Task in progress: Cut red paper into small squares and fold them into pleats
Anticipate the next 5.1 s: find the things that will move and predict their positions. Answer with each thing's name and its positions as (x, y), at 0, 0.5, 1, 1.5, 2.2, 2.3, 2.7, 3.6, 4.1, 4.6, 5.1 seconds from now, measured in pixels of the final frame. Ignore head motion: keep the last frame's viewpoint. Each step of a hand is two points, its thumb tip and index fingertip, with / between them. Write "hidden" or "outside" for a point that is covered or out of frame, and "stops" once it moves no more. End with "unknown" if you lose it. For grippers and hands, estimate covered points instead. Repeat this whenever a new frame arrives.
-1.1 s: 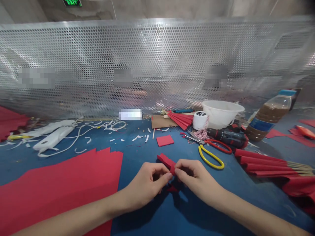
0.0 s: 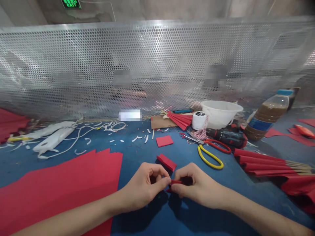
small folded red paper piece: (175, 182) (172, 186) (171, 176) (169, 177) (174, 180) (174, 180) (175, 182) (172, 174) (180, 170) (174, 168) (174, 163)
small folded red paper piece: (170, 190) (170, 190) (170, 190) (170, 190) (170, 190) (170, 190) (170, 190) (170, 190) (174, 189) (169, 168) (169, 167)
left hand: (174, 180)/(169, 188) (173, 184)/(169, 191) (168, 171)/(167, 177) (169, 173)/(168, 180) (173, 182)/(172, 185) (173, 183)/(172, 186) (173, 184)/(172, 188) (170, 172)/(169, 180) (170, 190)/(177, 189) (167, 169)/(170, 168) (167, 166)/(169, 164)
right hand: (170, 190)/(182, 198) (175, 185)/(180, 192) (172, 177)/(178, 186) (170, 177)/(173, 185) (174, 184)/(181, 193) (174, 188)/(182, 195) (173, 190)/(184, 199) (174, 176)/(181, 186) (184, 166)/(192, 174) (175, 170)/(177, 181) (177, 165)/(177, 173)

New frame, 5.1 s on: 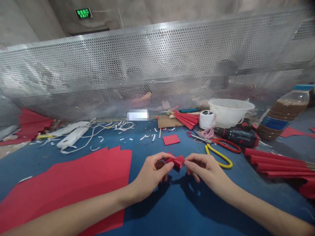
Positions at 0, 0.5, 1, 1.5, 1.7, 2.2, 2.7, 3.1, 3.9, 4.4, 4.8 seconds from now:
small folded red paper piece: (181, 160) (179, 164) (180, 166) (181, 165) (180, 166) (180, 178) (180, 182) (182, 173) (183, 170) (181, 167) (180, 167)
small folded red paper piece: (176, 163) (174, 164) (176, 166) (177, 166) (177, 168) (178, 179) (178, 183) (179, 173) (179, 168) (178, 167) (177, 168)
left hand: (174, 162)/(176, 161) (173, 165)/(182, 162) (177, 167)/(183, 168) (179, 174)/(183, 163) (180, 175)/(182, 166) (184, 190)/(184, 175) (185, 195)/(186, 180) (181, 180)/(186, 172) (178, 169)/(180, 169) (178, 172)/(179, 168) (178, 172)/(179, 168)
right hand: (184, 161)/(184, 170) (180, 165)/(180, 174) (181, 167)/(184, 176) (182, 167)/(183, 175) (182, 168)/(183, 175) (180, 176)/(177, 184) (182, 180)/(179, 188) (181, 175)/(180, 176) (184, 175)/(180, 166) (184, 173)/(180, 169) (183, 174)/(179, 170)

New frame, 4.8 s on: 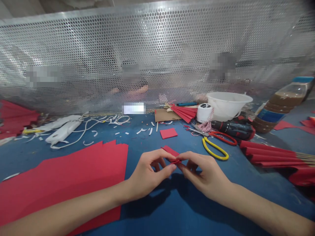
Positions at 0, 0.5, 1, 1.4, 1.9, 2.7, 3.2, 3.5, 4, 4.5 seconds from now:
small folded red paper piece: (174, 161) (172, 157) stops
left hand: (176, 165)/(176, 161) (170, 156)/(172, 155) (167, 154)/(172, 154) (168, 156)/(174, 158) (167, 155)/(172, 157) (167, 155)/(171, 156) (167, 154)/(171, 155) (168, 155)/(171, 156) (169, 156)/(171, 157) (169, 156)/(170, 158)

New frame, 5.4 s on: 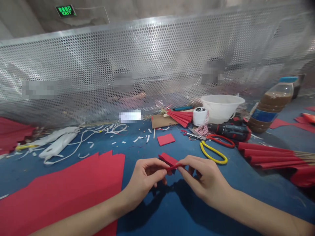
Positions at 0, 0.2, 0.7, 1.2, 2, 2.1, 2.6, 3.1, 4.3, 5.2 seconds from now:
left hand: (167, 171)/(170, 170) (167, 172)/(170, 170) (167, 166)/(171, 166) (166, 165)/(170, 168) (164, 167)/(170, 168) (164, 167)/(171, 169) (167, 165)/(170, 167) (167, 164)/(171, 165) (172, 173)/(174, 167) (168, 167)/(169, 162)
right hand: (181, 170)/(175, 170) (181, 169)/(176, 170) (180, 171)/(176, 171) (180, 171)/(177, 174) (181, 175)/(175, 175) (181, 176)/(175, 175) (179, 175)/(175, 178) (177, 173)/(183, 187) (178, 167)/(183, 182) (176, 176)/(186, 188)

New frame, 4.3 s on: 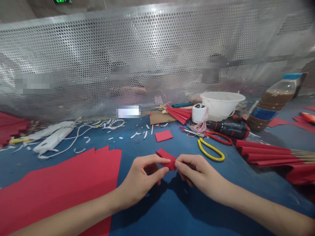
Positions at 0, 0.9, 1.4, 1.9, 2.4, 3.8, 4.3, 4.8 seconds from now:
left hand: (168, 168)/(170, 162) (165, 162)/(166, 158) (166, 164)/(168, 160) (165, 162)/(166, 158) (165, 162)/(167, 158) (169, 170)/(169, 165) (168, 169)/(170, 166) (165, 164)/(167, 160)
right hand: (174, 163)/(180, 177) (172, 172)/(182, 183) (171, 174)/(182, 185) (172, 175)/(180, 186) (173, 175)/(182, 185) (174, 170)/(170, 162) (173, 175)/(171, 168) (172, 173)/(172, 166)

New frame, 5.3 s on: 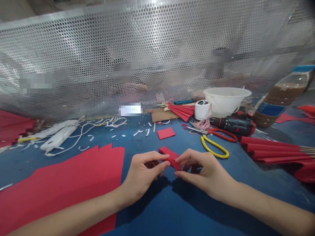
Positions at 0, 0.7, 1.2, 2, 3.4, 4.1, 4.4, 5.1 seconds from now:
left hand: (169, 163)/(170, 160) (173, 168)/(172, 161) (175, 173)/(176, 164) (175, 169)/(173, 164) (171, 164)/(176, 163) (172, 165)/(176, 166) stops
right hand: (176, 175)/(177, 167) (176, 173)/(176, 167) (174, 186)/(175, 175) (173, 183)/(174, 175) (185, 172)/(192, 182) stops

